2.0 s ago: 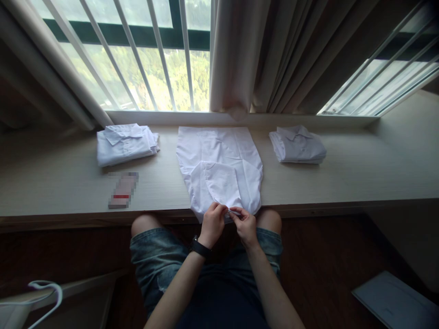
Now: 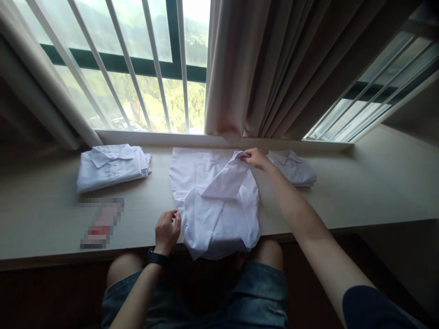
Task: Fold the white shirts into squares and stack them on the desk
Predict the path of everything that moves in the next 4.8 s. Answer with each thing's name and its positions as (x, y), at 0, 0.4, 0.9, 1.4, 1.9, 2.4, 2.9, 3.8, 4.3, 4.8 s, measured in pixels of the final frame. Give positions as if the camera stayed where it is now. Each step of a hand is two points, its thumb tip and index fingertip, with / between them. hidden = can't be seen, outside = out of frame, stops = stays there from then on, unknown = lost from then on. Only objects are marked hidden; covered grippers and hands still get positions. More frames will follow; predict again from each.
white shirt: (217, 205) (217, 206) (216, 205) (217, 206) (218, 207) (216, 199) (218, 199) (225, 198) (223, 203) (220, 193)
left hand: (179, 216)/(178, 214) (179, 213)/(175, 213) (180, 214)/(177, 213) (179, 213)/(176, 213) (179, 213)/(177, 214) (185, 213)/(177, 213) (177, 178)/(169, 178) (213, 182)/(212, 173) (206, 209)/(205, 196) (205, 208)/(207, 192)

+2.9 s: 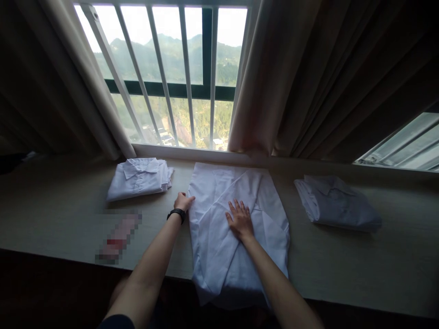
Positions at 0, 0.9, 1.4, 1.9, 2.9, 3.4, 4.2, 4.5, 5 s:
white shirt: (237, 228) (245, 230) (243, 236) (241, 222) (243, 233) (246, 237) (244, 244) stops
left hand: (195, 197)/(187, 195) (232, 210)/(233, 198) (222, 241)/(222, 223) (221, 239)/(225, 220) (220, 240)/(221, 222) (205, 274)/(203, 260) (198, 318)/(195, 320) (199, 317)/(195, 311) (195, 295)/(195, 302)
right hand: (227, 214)/(229, 202) (230, 215)/(230, 205) (241, 205)/(241, 195) (219, 171)/(219, 171) (245, 216)/(247, 205) (286, 291)/(294, 282) (207, 295)/(205, 272) (206, 293)/(206, 273) (207, 271)/(208, 265)

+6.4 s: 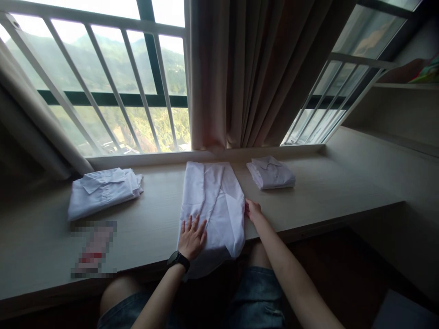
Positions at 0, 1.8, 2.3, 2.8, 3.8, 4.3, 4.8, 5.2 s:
white shirt: (213, 214) (206, 216) (201, 216) (204, 219) (204, 213) stops
left hand: (205, 232)/(207, 220) (225, 225)/(232, 218) (207, 239)/(211, 221) unknown
right hand: (245, 199)/(243, 200) (228, 169)/(227, 171) (200, 173)/(201, 170) (203, 180)/(201, 175) (200, 181)/(197, 174) (201, 180)/(201, 173) unknown

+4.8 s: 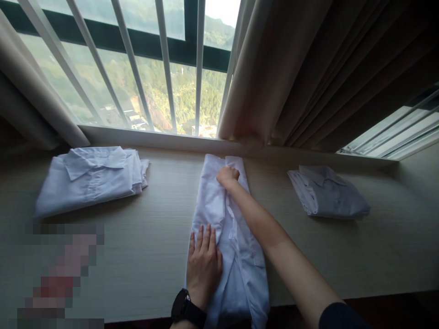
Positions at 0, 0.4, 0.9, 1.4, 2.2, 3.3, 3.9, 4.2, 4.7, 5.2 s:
white shirt: (228, 239) (227, 236) (226, 235) (226, 233) (226, 239) (229, 252) (232, 288) (232, 291) (229, 278) (232, 279)
left hand: (216, 249)/(216, 229) (216, 248)/(216, 228) (216, 248)/(216, 228) (218, 250)/(222, 228) (220, 254)/(223, 231) outside/(170, 319) outside outside outside outside

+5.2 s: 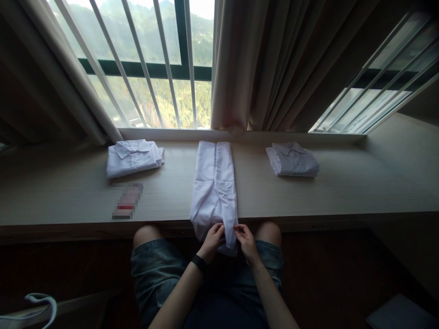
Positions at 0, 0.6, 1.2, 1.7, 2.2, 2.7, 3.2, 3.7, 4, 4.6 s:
white shirt: (215, 196) (215, 196) (216, 191) (216, 191) (214, 190) (214, 195) (205, 209) (196, 202) (200, 197) (226, 194)
left hand: (227, 226)/(227, 227) (231, 232)/(226, 224) (198, 209)/(196, 205) (204, 212)/(206, 208) (203, 217)/(203, 206) (203, 237)/(201, 236) (165, 222)/(168, 225) (140, 203)/(141, 197) (150, 183)/(148, 181) (178, 186)/(180, 179)
right hand: (235, 230)/(235, 228) (237, 227)/(239, 223) (224, 217)/(223, 210) (211, 215)/(208, 207) (220, 209)/(218, 201) unknown

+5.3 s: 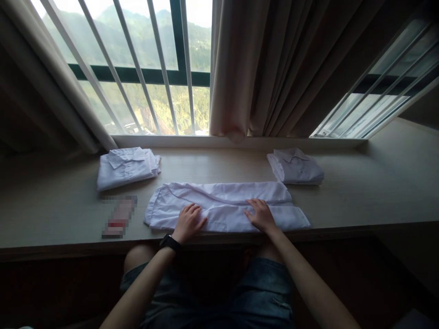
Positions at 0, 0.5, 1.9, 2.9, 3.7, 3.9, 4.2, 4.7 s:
white shirt: (225, 207) (224, 208) (223, 208) (221, 209) stops
left hand: (204, 218)/(202, 210) (201, 224)/(213, 212) (216, 215)/(216, 215) (204, 198)/(203, 183) (184, 192)/(188, 191) (182, 193)/(184, 189) (181, 193)/(180, 186) (227, 205)/(228, 197)
right hand: (247, 212)/(247, 202) (249, 214)/(242, 212) (244, 197)/(235, 188) (241, 193)/(245, 194) (278, 206)/(270, 196) (284, 209)/(276, 198) (285, 212)/(277, 202) unknown

